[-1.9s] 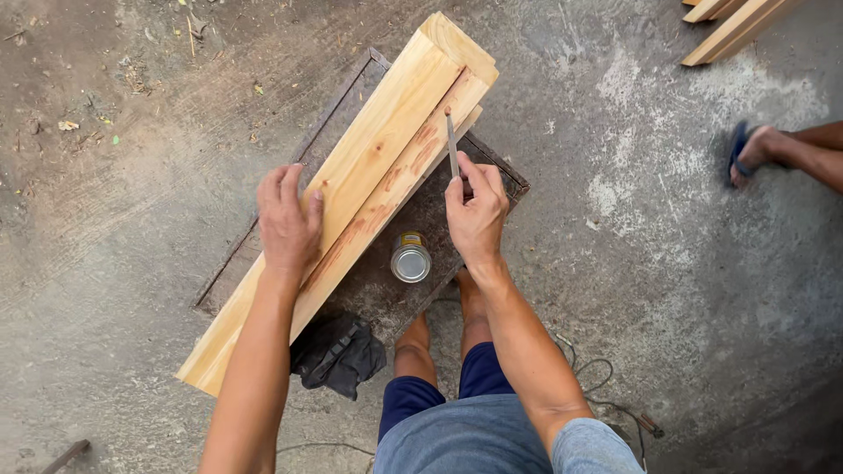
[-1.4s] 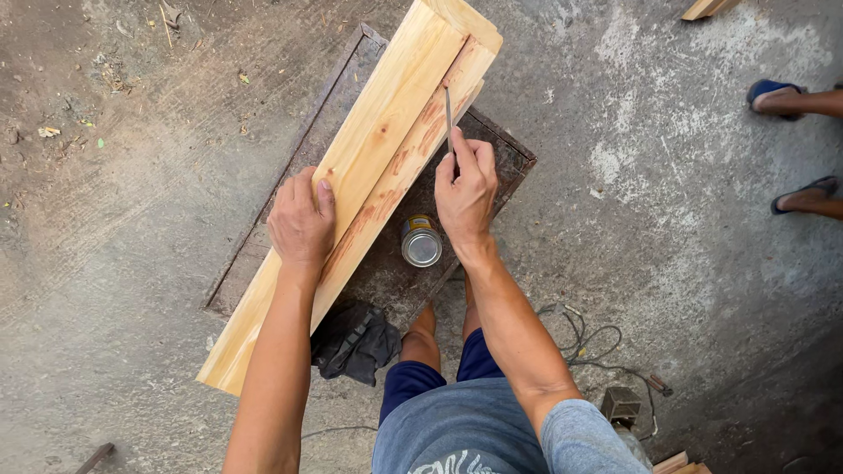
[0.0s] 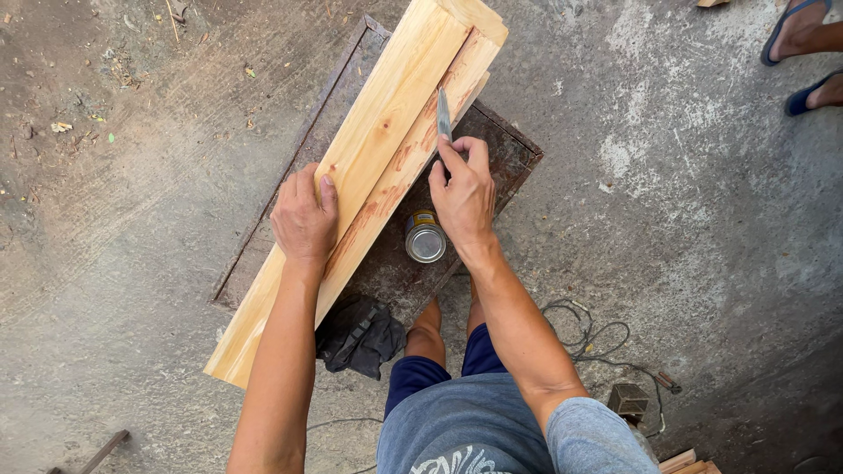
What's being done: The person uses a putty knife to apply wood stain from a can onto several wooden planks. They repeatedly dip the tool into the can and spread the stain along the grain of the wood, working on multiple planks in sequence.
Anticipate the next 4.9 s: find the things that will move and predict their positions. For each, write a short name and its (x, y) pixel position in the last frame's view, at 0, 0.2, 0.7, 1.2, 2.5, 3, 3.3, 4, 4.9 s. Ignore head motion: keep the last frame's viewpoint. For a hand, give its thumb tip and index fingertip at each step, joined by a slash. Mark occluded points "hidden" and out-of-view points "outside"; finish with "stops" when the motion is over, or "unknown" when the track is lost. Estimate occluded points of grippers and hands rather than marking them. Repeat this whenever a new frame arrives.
metal putty knife with black handle: (445, 132) (442, 133) (439, 127) (444, 119) (424, 139) (443, 127) (464, 83) (414, 142) (457, 72)
right hand: (439, 165)/(443, 136) (434, 166)/(442, 136) (427, 155)/(439, 129) (427, 148)/(447, 120) (410, 167)/(423, 137) (428, 163)/(443, 134) (448, 111)/(469, 80) (396, 168)/(417, 138) (445, 99)/(464, 69)

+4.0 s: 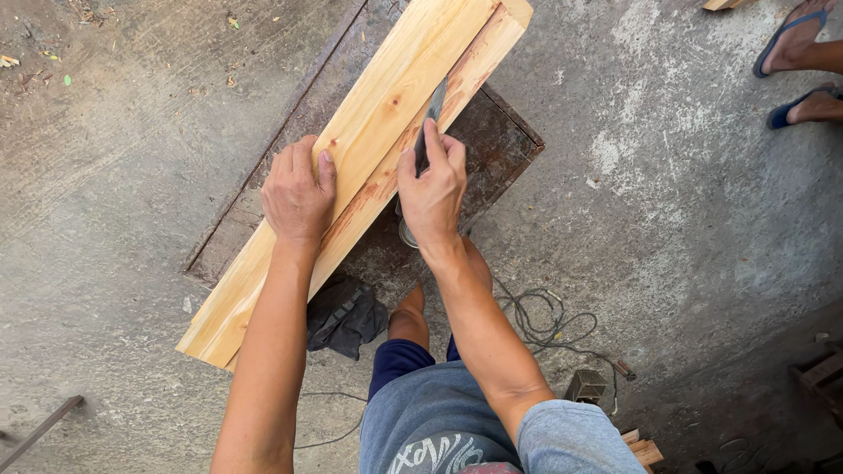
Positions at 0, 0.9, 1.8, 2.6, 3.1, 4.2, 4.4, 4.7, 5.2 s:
metal putty knife with black handle: (429, 124) (481, 54) (384, 185) (526, 58) (512, 69) (495, 94) (463, 119) (441, 150) (432, 186)
left hand: (325, 151)/(314, 139) (320, 153)/(308, 142) (317, 152)/(306, 142) (316, 151)/(306, 141) (316, 152)/(306, 143) (313, 153)/(303, 144) (311, 153)/(301, 145) (308, 151)/(297, 142) (299, 164)/(289, 155)
right hand: (408, 149)/(433, 119) (465, 81)/(488, 51) (372, 217)/(386, 184) (534, 73)/(539, 42) (521, 88)/(524, 59) (504, 114)/(507, 83) (474, 139)/(475, 114) (453, 166)/(451, 138) (441, 201)/(428, 180)

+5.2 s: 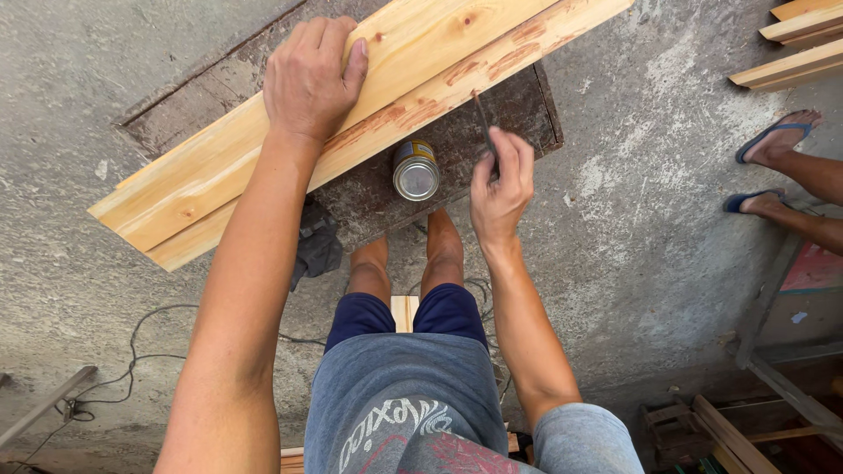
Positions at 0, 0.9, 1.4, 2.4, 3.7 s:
metal putty knife with black handle: (489, 134) (485, 139) (497, 131) (475, 142) (302, 224)
left hand: (358, 45)/(349, 28) (349, 51)/(342, 42) (348, 52)/(339, 47) unknown
right hand: (488, 153)/(491, 126) (489, 143)/(493, 136) (503, 146)/(506, 125) (489, 153)/(488, 134) (315, 229)/(296, 219)

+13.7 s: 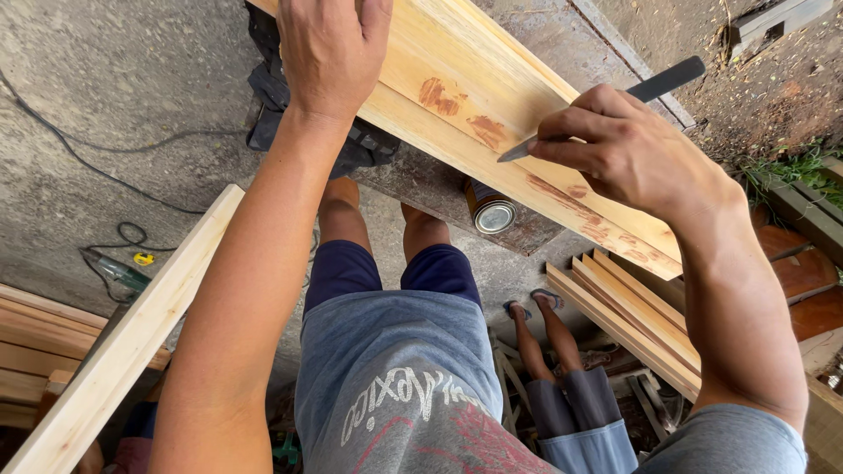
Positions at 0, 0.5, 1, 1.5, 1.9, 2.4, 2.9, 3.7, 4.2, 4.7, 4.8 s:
metal putty knife with black handle: (599, 112) (587, 97) (603, 217) (515, 221) (517, 198) (497, 241) (512, 235) (464, 260) (467, 287) (474, 235) (473, 233)
round silver can lid: (495, 217) (495, 217) (495, 217) (495, 217) (495, 217) (495, 217) (495, 217) (495, 217) (458, 208) (465, 208) (468, 211)
right hand: (573, 157)/(522, 144) (551, 135)/(509, 116) (562, 231)/(546, 205) (508, 226)/(521, 215) (501, 203)/(524, 199) (491, 252)/(507, 246) (503, 239)/(521, 232) (461, 266)/(474, 255) (460, 296)/(473, 288) (475, 248)/(474, 240) (475, 246)/(472, 237)

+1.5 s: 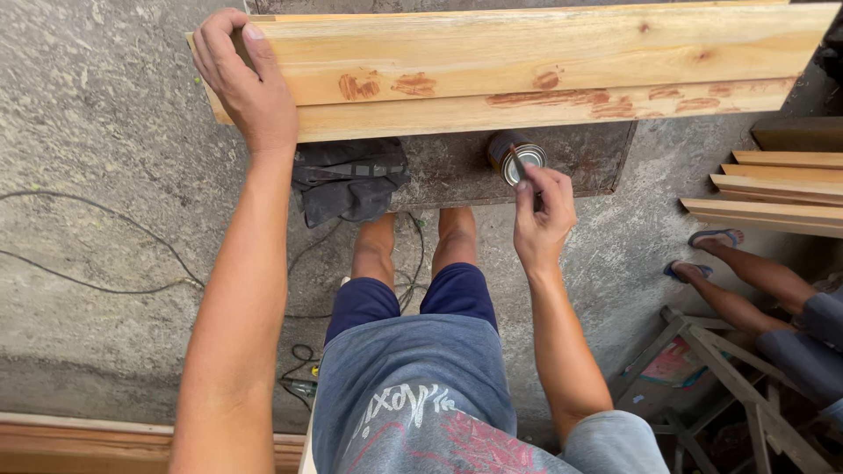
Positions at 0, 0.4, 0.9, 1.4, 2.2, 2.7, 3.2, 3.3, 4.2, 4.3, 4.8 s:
metal putty knife with black handle: (524, 175) (521, 153) (516, 204) (524, 190) (516, 242) (534, 269) (519, 213) (519, 212) (579, 259) (600, 246) (676, 160)
round silver can lid: (524, 165) (524, 165) (524, 165) (524, 165) (524, 165) (487, 195) (481, 189) (486, 190) (498, 182) (498, 186) hidden
left hand: (253, 29)/(245, 24) (277, 20)/(257, 19) (259, 32)/(245, 27) (259, 41)/(242, 37) (478, 230)/(497, 197) (472, 210)/(487, 170) (486, 199)/(469, 163) (490, 202)/(473, 165) (490, 209)/(506, 164) (494, 204)/(508, 162) (524, 223)/(540, 181)
right hand: (521, 183)/(525, 167) (511, 166)/(524, 150) (518, 217)/(529, 204) (517, 198)/(531, 182) (513, 249)/(526, 233) (531, 282)/(543, 268) (526, 226)/(523, 219) (526, 224)/(522, 217) (576, 266)/(586, 258) (597, 253)/(609, 243) (678, 182)/(691, 163)

